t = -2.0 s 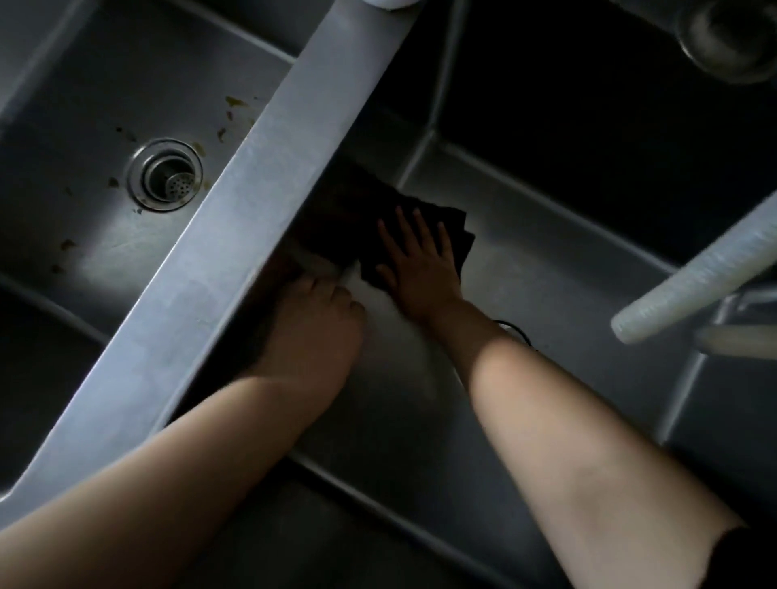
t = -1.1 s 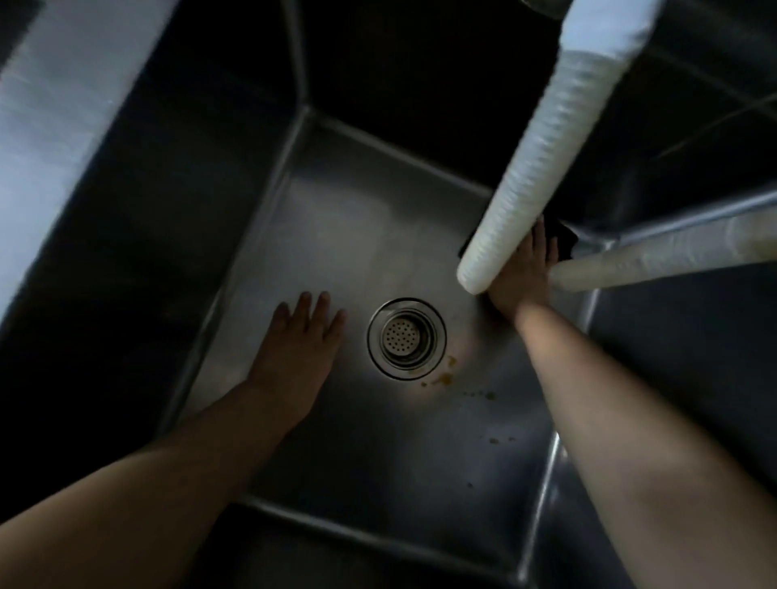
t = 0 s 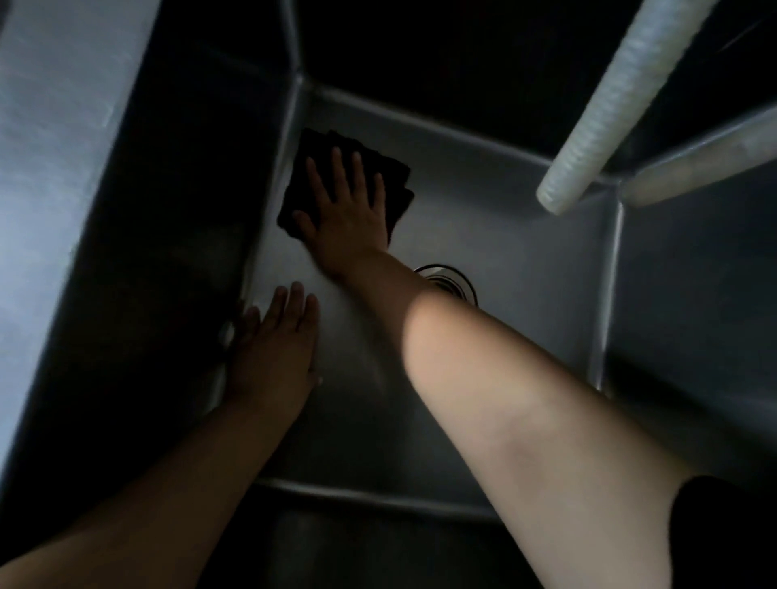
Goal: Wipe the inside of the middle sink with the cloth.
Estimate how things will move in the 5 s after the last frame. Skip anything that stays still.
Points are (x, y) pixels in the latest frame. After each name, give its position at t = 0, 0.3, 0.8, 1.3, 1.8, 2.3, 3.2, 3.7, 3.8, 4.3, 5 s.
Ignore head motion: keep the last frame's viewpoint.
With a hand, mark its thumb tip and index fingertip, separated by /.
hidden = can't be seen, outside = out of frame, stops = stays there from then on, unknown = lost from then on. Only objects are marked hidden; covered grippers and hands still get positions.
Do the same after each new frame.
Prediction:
dark brown cloth: (345, 189) (422, 214) (549, 311) (428, 383) (405, 287) (464, 291) (425, 304) (429, 298) stops
left hand: (319, 363)/(313, 285) (322, 356)/(334, 297) (326, 385)/(342, 311) (326, 389)/(341, 308) (326, 386)/(343, 306) (336, 378)/(346, 305) (412, 361)/(420, 293) stops
right hand: (299, 215)/(313, 167) (382, 242)/(394, 194) (501, 314)/(536, 279) (384, 422)/(403, 360) (384, 322)/(396, 266) (485, 326)/(475, 280) (428, 316)/(426, 289) (433, 333)/(430, 324) (429, 334)/(428, 321) (421, 317)/(426, 306) (424, 321)/(412, 301)

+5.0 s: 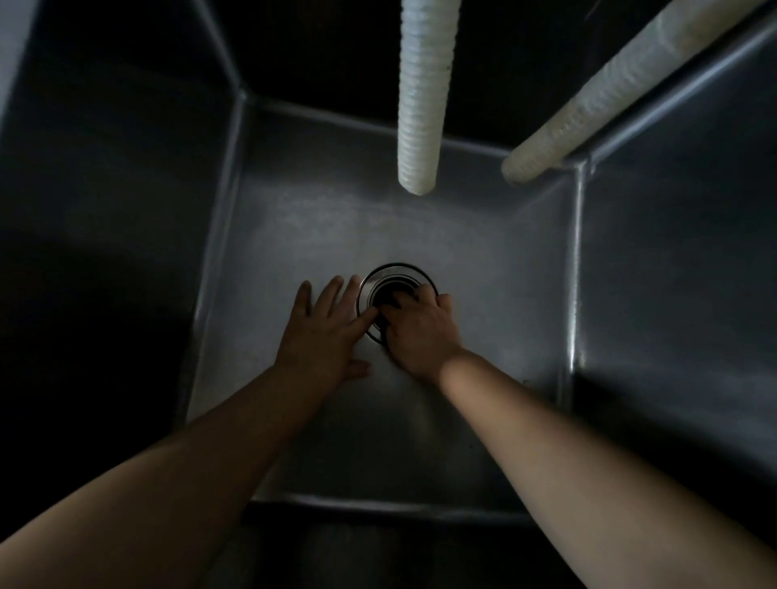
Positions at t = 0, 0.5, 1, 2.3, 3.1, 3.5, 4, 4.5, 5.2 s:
dark brown cloth: (388, 298) (390, 306) (477, 260) (470, 366) (539, 190) (518, 361) (522, 425) (387, 467) (281, 443)
left hand: (375, 360)/(378, 296) (373, 360)/(376, 297) (373, 362)/(363, 280) (356, 417)/(334, 293) (358, 414)/(336, 294) (356, 410)/(340, 296) (154, 441)/(204, 353) (38, 370)/(88, 318) (41, 344)/(83, 329)
right hand: (384, 321)/(373, 302) (412, 315)/(394, 307) (490, 294)/(483, 240) (449, 409)/(475, 345) (511, 212)/(550, 169) (492, 396)/(525, 339) (539, 449)/(520, 413) (415, 488)/(391, 457) (312, 476)/(287, 428)

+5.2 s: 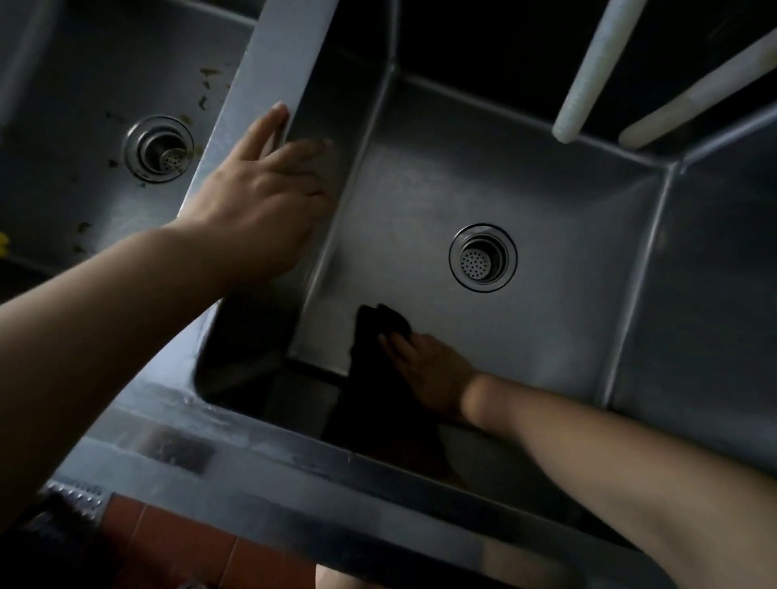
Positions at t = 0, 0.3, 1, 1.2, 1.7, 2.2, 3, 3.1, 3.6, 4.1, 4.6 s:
dark brown cloth: (379, 340) (543, 366) (371, 302) (426, 316) (561, 313) (400, 237) (520, 315) (486, 322) (430, 160) (392, 196) (451, 136)
left hand: (310, 205)/(319, 206) (340, 253)/(349, 246) (340, 258)/(347, 237) (331, 257)/(334, 242) (353, 248)/(345, 239) (349, 235)/(351, 231) (364, 249)/(365, 242) (366, 251)/(365, 248) (360, 273)/(352, 260) (366, 250)/(363, 241) (373, 286)/(368, 261)
right hand: (398, 369)/(384, 331) (558, 393)/(556, 342) (345, 341)/(343, 289) (423, 357)/(419, 305) (527, 334)/(561, 298) (380, 274)/(382, 227) (497, 346)/(510, 306) (467, 359)/(472, 310) (411, 190)/(417, 145) (370, 237)/(361, 189) (427, 159)/(433, 121)

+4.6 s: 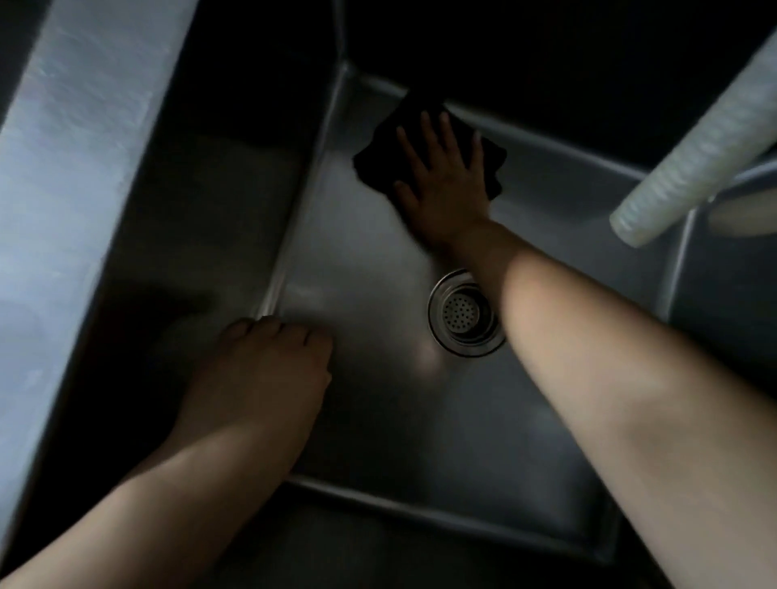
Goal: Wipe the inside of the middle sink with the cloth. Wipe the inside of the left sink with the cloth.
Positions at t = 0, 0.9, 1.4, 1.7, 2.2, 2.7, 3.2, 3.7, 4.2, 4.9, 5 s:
dark brown cloth: (427, 155) (563, 404) (584, 279) (540, 393) (442, 446) (601, 335) (591, 390) (484, 462) outside hidden hidden
left hand: (325, 390)/(317, 350) (317, 401)/(324, 366) (294, 414)/(303, 382) (336, 380)/(340, 351) (334, 390)/(335, 367) (332, 395)/(339, 365) (320, 389)/(323, 366) (270, 586)/(292, 516) outside unknown
right hand: (397, 186)/(404, 135) (511, 418)/(558, 372) (538, 300)/(572, 250) (493, 424)/(522, 365) (428, 505)/(415, 433) (556, 351)/(603, 308) (536, 391)/(599, 363) (493, 464)/(506, 427) outside unknown

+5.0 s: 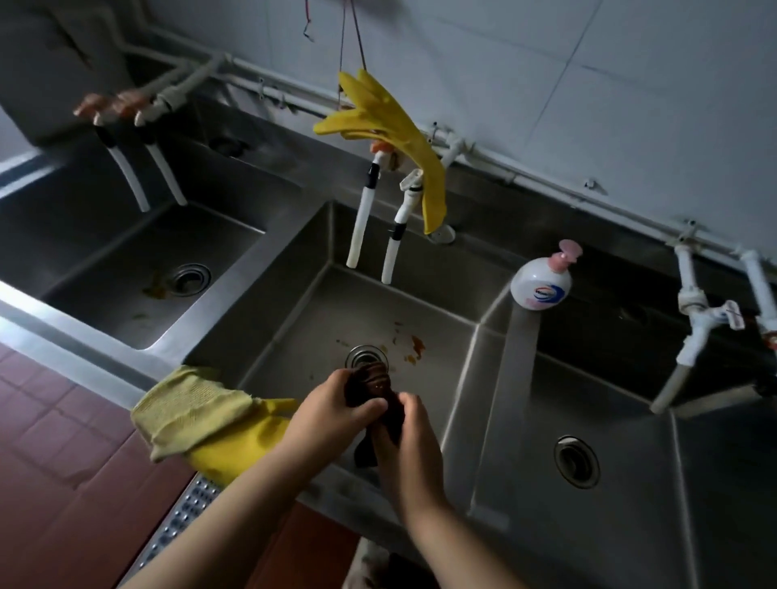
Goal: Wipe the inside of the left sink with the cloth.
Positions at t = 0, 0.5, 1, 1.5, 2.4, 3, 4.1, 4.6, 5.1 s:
dark brown cloth: (375, 406) (371, 344) (360, 386) (379, 401) (440, 338) (397, 341) (411, 317) (392, 307) (349, 285)
left hand: (382, 400)/(358, 370) (369, 353)/(378, 337) (342, 366)/(344, 360) (322, 357)/(332, 349) (297, 376)/(317, 337) (299, 374)/(320, 334) (297, 372)/(316, 333) (296, 375)/(317, 333) (299, 358)/(316, 333)
right hand: (372, 412)/(380, 401) (391, 386)/(393, 361) (373, 392)/(373, 387) (385, 406)/(403, 404) (419, 340)/(436, 327) (374, 341)/(393, 327) (398, 303)/(421, 301) (384, 300)/(400, 294) (334, 292)/(348, 277)

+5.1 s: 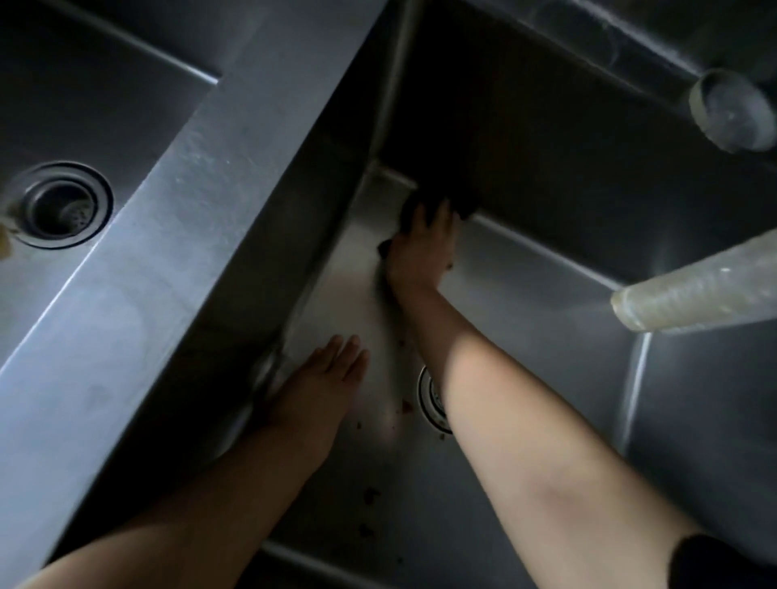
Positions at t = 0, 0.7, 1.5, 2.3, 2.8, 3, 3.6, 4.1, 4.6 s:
dark brown cloth: (425, 221) (610, 355) (365, 383) (314, 362) (370, 402) (346, 335) (393, 470) (431, 430) (469, 354)
left hand: (339, 396)/(368, 338) (335, 434)/(369, 342) (327, 404)/(346, 353) (252, 418)/(241, 436) (221, 438)/(232, 436) (223, 429)/(230, 441) (219, 430)/(234, 448) (349, 436)/(358, 417) (351, 431)/(415, 385)
right hand: (394, 236)/(421, 202) (589, 372)/(614, 348) (364, 438)/(345, 380) (315, 433)/(292, 370) (394, 459)/(360, 405) (340, 387)/(324, 329) (426, 546)/(393, 485) (437, 476)/(417, 429) (452, 388)/(457, 340)

